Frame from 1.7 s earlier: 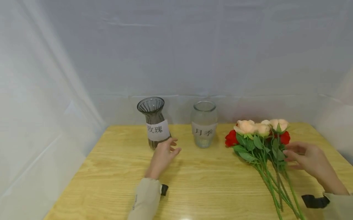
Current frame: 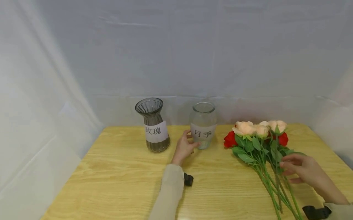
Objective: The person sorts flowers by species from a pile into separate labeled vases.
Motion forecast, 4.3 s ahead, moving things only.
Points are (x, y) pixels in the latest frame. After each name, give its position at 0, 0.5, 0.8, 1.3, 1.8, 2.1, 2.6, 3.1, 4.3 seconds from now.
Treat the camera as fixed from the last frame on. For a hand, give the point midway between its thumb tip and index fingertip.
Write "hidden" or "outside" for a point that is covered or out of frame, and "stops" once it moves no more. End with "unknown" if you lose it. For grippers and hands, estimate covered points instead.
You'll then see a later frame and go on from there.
peach rose with dark stem: (276, 151) (276, 151) (276, 151) (276, 151) (276, 151) (277, 151) (278, 146) (285, 139) (289, 130)
right hand: (273, 158) (273, 162) (270, 165) (268, 168) (268, 168) (271, 167) (270, 165) (272, 155) (270, 144)

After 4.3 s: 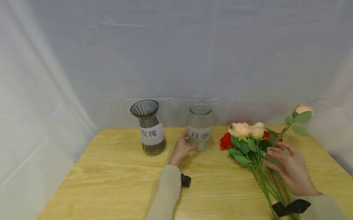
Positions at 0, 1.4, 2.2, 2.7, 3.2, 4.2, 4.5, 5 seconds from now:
peach rose with dark stem: (284, 131) (283, 119) (277, 112) (278, 111) (275, 105) (259, 89) (249, 78) (223, 70)
right hand: (265, 145) (255, 134) (244, 122) (241, 118) (237, 109) (216, 106) (210, 104) (202, 104)

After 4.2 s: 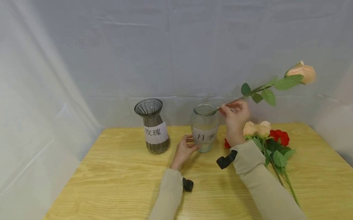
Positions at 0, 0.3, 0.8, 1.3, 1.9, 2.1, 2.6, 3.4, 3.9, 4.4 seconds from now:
peach rose with dark stem: (265, 87) (254, 76) (227, 68) (197, 76) (192, 93) stops
right hand: (220, 105) (214, 102) (206, 103) (199, 106) (201, 106) (208, 104) (221, 111) (237, 127) (247, 136) (256, 144)

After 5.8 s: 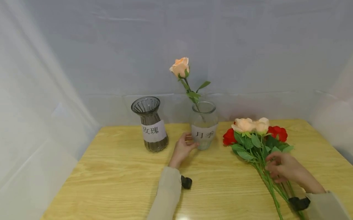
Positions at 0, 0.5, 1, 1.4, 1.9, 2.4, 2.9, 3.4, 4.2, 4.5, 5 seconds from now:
peach rose with green stem: (263, 150) (263, 150) (264, 150) (261, 151) (267, 150) (271, 147) (275, 140) (281, 135) (284, 129) (282, 126) (280, 122)
right hand: (257, 161) (260, 167) (260, 162) (261, 165) (263, 164) (265, 156) (265, 147) (267, 142) (263, 135) (261, 132) (258, 127)

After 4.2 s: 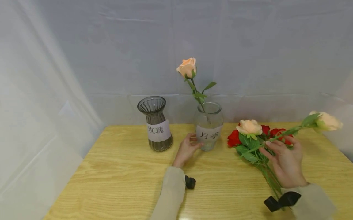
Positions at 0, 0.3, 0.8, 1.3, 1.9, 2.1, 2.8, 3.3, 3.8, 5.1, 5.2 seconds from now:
peach rose with green stem: (290, 131) (288, 128) (288, 123) (290, 113) (284, 110) (285, 107) (278, 96) (272, 91) (262, 81) (202, 97) (215, 97)
right hand: (269, 137) (266, 134) (264, 129) (262, 118) (257, 110) (257, 107) (246, 100) (238, 98) (227, 97) (210, 105) (212, 105)

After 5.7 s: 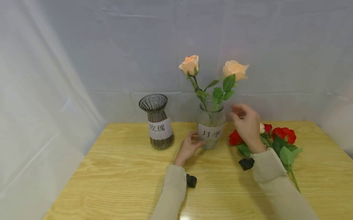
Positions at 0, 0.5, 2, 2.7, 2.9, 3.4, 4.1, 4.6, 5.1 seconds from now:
wide peach rose with leafy stem: (265, 139) (265, 139) (265, 139) (265, 139) (265, 139) (265, 139) (265, 139) (265, 139) (261, 152)
right hand: (226, 110) (235, 116) (249, 136) (256, 146) (258, 149) (262, 159) (262, 170) (261, 176) (261, 180)

